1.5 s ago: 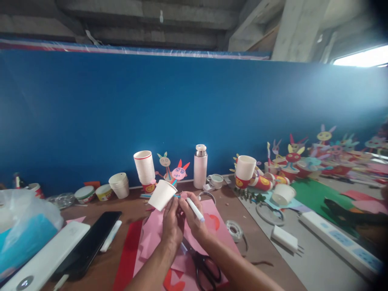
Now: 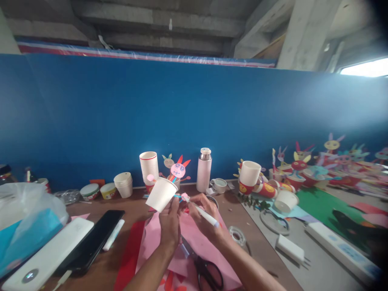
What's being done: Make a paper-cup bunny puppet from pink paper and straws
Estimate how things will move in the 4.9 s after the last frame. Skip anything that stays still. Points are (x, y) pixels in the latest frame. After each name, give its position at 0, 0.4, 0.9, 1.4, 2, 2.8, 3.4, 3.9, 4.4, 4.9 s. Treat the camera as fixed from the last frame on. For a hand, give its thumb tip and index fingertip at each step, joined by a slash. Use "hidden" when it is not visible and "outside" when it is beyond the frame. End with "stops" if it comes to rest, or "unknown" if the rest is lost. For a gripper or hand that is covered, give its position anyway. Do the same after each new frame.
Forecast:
paper-cup bunny puppet with pink face and red ears: (165, 189) (164, 189) (165, 188) (165, 188) (163, 189) (165, 189) (165, 189) (164, 189) (160, 189) (147, 184)
white marker with purple end: (205, 215) (206, 216) (206, 216) (205, 217) (205, 217) (204, 218) (203, 220) (201, 221) (205, 217) (209, 230)
left hand: (179, 198)/(181, 196) (178, 197)/(181, 194) (178, 197)/(180, 195) (178, 197)/(181, 194) (180, 198)/(181, 196) (182, 199)/(183, 197) (182, 199)/(182, 197) (181, 199)/(182, 197) (178, 197)/(178, 196) (168, 189)/(167, 188)
right hand: (191, 204)/(189, 204) (192, 205)/(189, 205) (192, 204)/(190, 205) (191, 204)/(190, 205) (192, 205)/(190, 206) (190, 205)/(189, 206) (191, 206)/(188, 207) (191, 206)/(189, 206) (195, 203)/(193, 200) (213, 222)/(201, 212)

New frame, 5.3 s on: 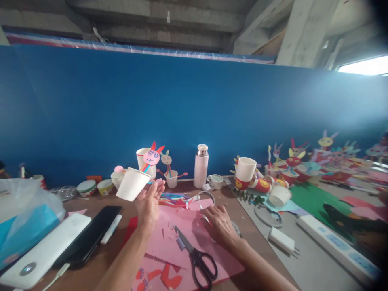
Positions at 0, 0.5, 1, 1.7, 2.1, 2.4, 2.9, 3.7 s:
paper-cup bunny puppet with pink face and red ears: (136, 178) (116, 175) (124, 176) (126, 176) (128, 178) (130, 178) (148, 182) (149, 181)
white marker with pink cap: hidden hidden hidden (187, 192) (175, 190) (166, 200) (171, 206) (170, 205)
left hand: (158, 183)/(157, 180) (142, 178)/(141, 177) (148, 179)/(148, 178) (149, 180)/(149, 179) (150, 181)/(150, 180) (151, 182)/(149, 180) (167, 188)/(168, 187) (167, 188)/(169, 188)
right hand: (205, 217)/(200, 214) (204, 215)/(201, 212) (182, 196)/(181, 198) (182, 193)/(184, 192) (193, 187)/(190, 189) (183, 197)/(182, 200) (171, 216)/(167, 216) (169, 213)/(169, 215)

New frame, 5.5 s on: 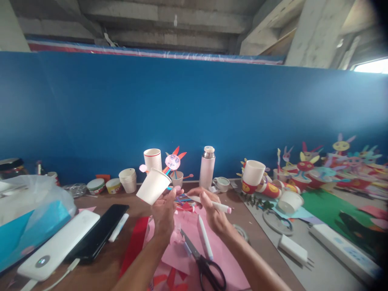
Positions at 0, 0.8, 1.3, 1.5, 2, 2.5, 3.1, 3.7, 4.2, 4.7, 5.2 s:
paper-cup bunny puppet with pink face and red ears: hidden (162, 182) (160, 181) (159, 181) (145, 179) (142, 178) (149, 178) (153, 178) (153, 177) (142, 176) (151, 177)
white marker with pink cap: (212, 205) (203, 208) (208, 205) (207, 202) (200, 212) (188, 220) (186, 220) (186, 224) (184, 223) (188, 212) (189, 229)
right hand: (200, 193)/(191, 197) (192, 200)/(190, 199) (196, 197)/(195, 198) (196, 195)/(195, 193) (191, 209)/(184, 203) (192, 222)/(183, 219) (190, 220)/(182, 216) (186, 222)/(177, 221) (182, 220)/(175, 221) (191, 218)/(183, 214) (199, 213)/(189, 210)

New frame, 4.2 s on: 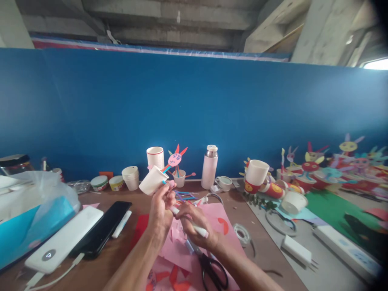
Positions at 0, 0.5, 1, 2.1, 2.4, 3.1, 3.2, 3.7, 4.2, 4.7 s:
paper-cup bunny puppet with pink face and red ears: (156, 175) (145, 174) (154, 175) (174, 179) (179, 180) (185, 182) (184, 182) (183, 182) (186, 183) (187, 184)
white marker with pink cap: (190, 222) (192, 210) (193, 228) stops
left hand: (172, 183)/(171, 182) (164, 181)/(163, 179) (172, 183)/(172, 182) (189, 194)/(187, 190) (183, 197)/(183, 188) (184, 193)/(181, 179) (184, 192)/(181, 179) (183, 192)/(180, 180) (184, 193)/(181, 181) (186, 193)/(184, 182)
right hand: (185, 219)/(178, 219) (193, 216)/(186, 212) (201, 211)/(191, 209) (194, 185)/(192, 189) (201, 181)/(199, 185) (204, 179)/(204, 183) (204, 180)/(203, 183) (204, 180)/(203, 181) (205, 181)/(204, 182) (206, 181)/(205, 178)

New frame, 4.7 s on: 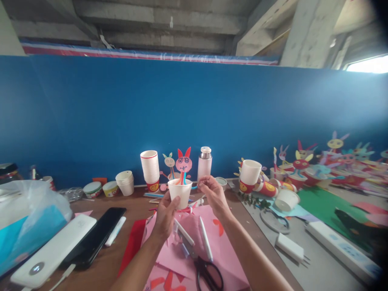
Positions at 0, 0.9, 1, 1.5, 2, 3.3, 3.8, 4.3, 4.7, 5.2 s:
right hand: (200, 183)/(199, 181) (199, 183)/(198, 181) (198, 184)/(197, 182) (198, 185)/(197, 184) (198, 186)/(196, 181) (199, 183)/(196, 181) (199, 182)/(197, 183) (200, 182)/(197, 183) (213, 178)/(204, 177) (180, 202)/(179, 190)

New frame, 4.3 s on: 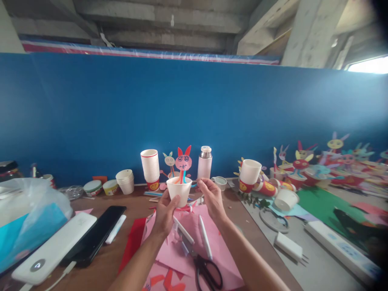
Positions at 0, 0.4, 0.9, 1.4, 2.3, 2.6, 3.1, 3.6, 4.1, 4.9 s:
left hand: (179, 195)/(176, 182) (175, 193)/(173, 182) (177, 194)/(177, 183) (164, 186)/(165, 183) (162, 185)/(161, 186) (159, 184)/(157, 185) (160, 184)/(158, 184) (155, 184)/(159, 182) (163, 185)/(165, 186) (164, 191)/(169, 191)
right hand: (200, 181)/(197, 182) (213, 177)/(204, 176) (180, 201)/(179, 189) (184, 199)/(181, 188) (182, 201)/(180, 190) (182, 201)/(180, 190) (182, 201)/(180, 189) (184, 199)/(181, 189) (184, 200)/(182, 189) (187, 197)/(187, 186)

